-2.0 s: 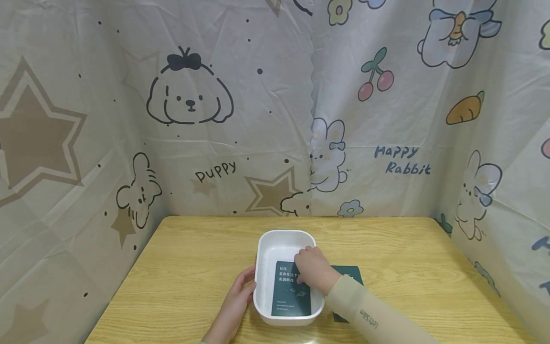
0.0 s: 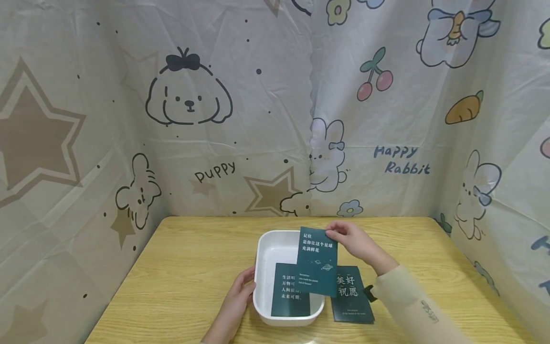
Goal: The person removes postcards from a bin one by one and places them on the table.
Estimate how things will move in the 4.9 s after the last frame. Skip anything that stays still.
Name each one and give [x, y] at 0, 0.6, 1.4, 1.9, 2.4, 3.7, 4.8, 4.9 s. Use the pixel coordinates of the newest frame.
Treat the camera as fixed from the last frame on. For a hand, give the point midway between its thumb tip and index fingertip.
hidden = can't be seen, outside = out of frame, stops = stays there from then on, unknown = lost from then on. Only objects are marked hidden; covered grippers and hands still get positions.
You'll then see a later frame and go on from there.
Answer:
green postcard with planet drawing: [317, 261] [349, 272] [351, 287] [349, 289] [349, 291] stops
right hand: [317, 231] [343, 241] [343, 256] [340, 258] [339, 260] [338, 262] [331, 253] [328, 251]

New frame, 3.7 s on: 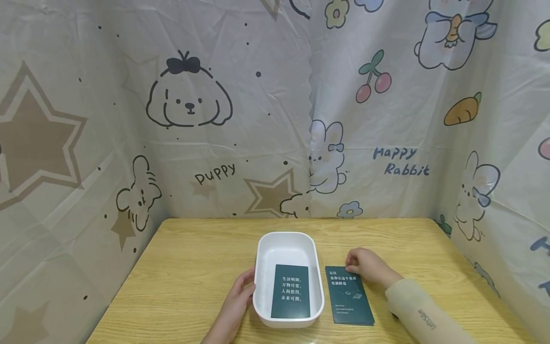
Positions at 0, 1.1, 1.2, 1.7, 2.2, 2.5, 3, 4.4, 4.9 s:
right hand: [338, 263] [331, 254] [328, 252] [305, 255] [292, 263] [288, 266] [288, 270] stops

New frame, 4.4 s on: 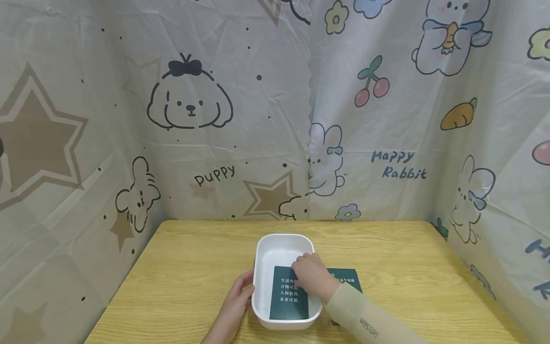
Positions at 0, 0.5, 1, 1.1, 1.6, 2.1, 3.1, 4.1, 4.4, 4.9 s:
green postcard with four lines of text: [290, 292] [290, 291] [290, 290] [290, 290] [290, 289] [291, 287] [319, 268] [347, 289] stops
right hand: [288, 275] [287, 272] [286, 269] [286, 268] [285, 259] [288, 254] [317, 237] [338, 257] stops

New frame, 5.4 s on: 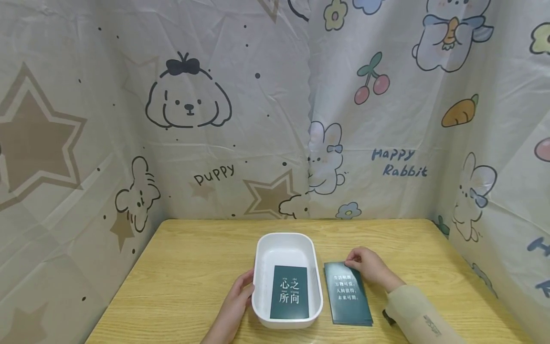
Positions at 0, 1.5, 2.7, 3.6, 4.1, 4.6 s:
right hand: [338, 259] [337, 265] [333, 259] [289, 262] [280, 267] [285, 270]

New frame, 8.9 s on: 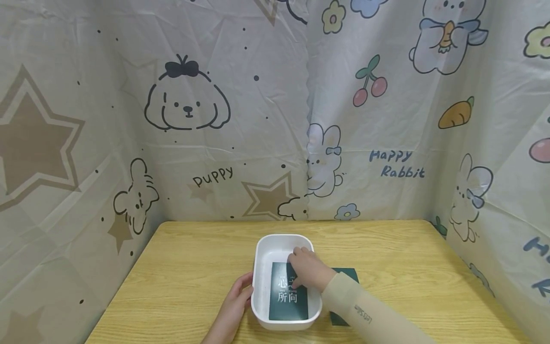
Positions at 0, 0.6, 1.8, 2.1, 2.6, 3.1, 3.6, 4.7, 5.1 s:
green postcard with four large characters: [289, 290] [289, 291] [310, 267] [328, 266] [350, 281] [346, 289] stops
right hand: [284, 272] [281, 261] [309, 237] [324, 236] [340, 249] [335, 259] [335, 261] [336, 264] [336, 265]

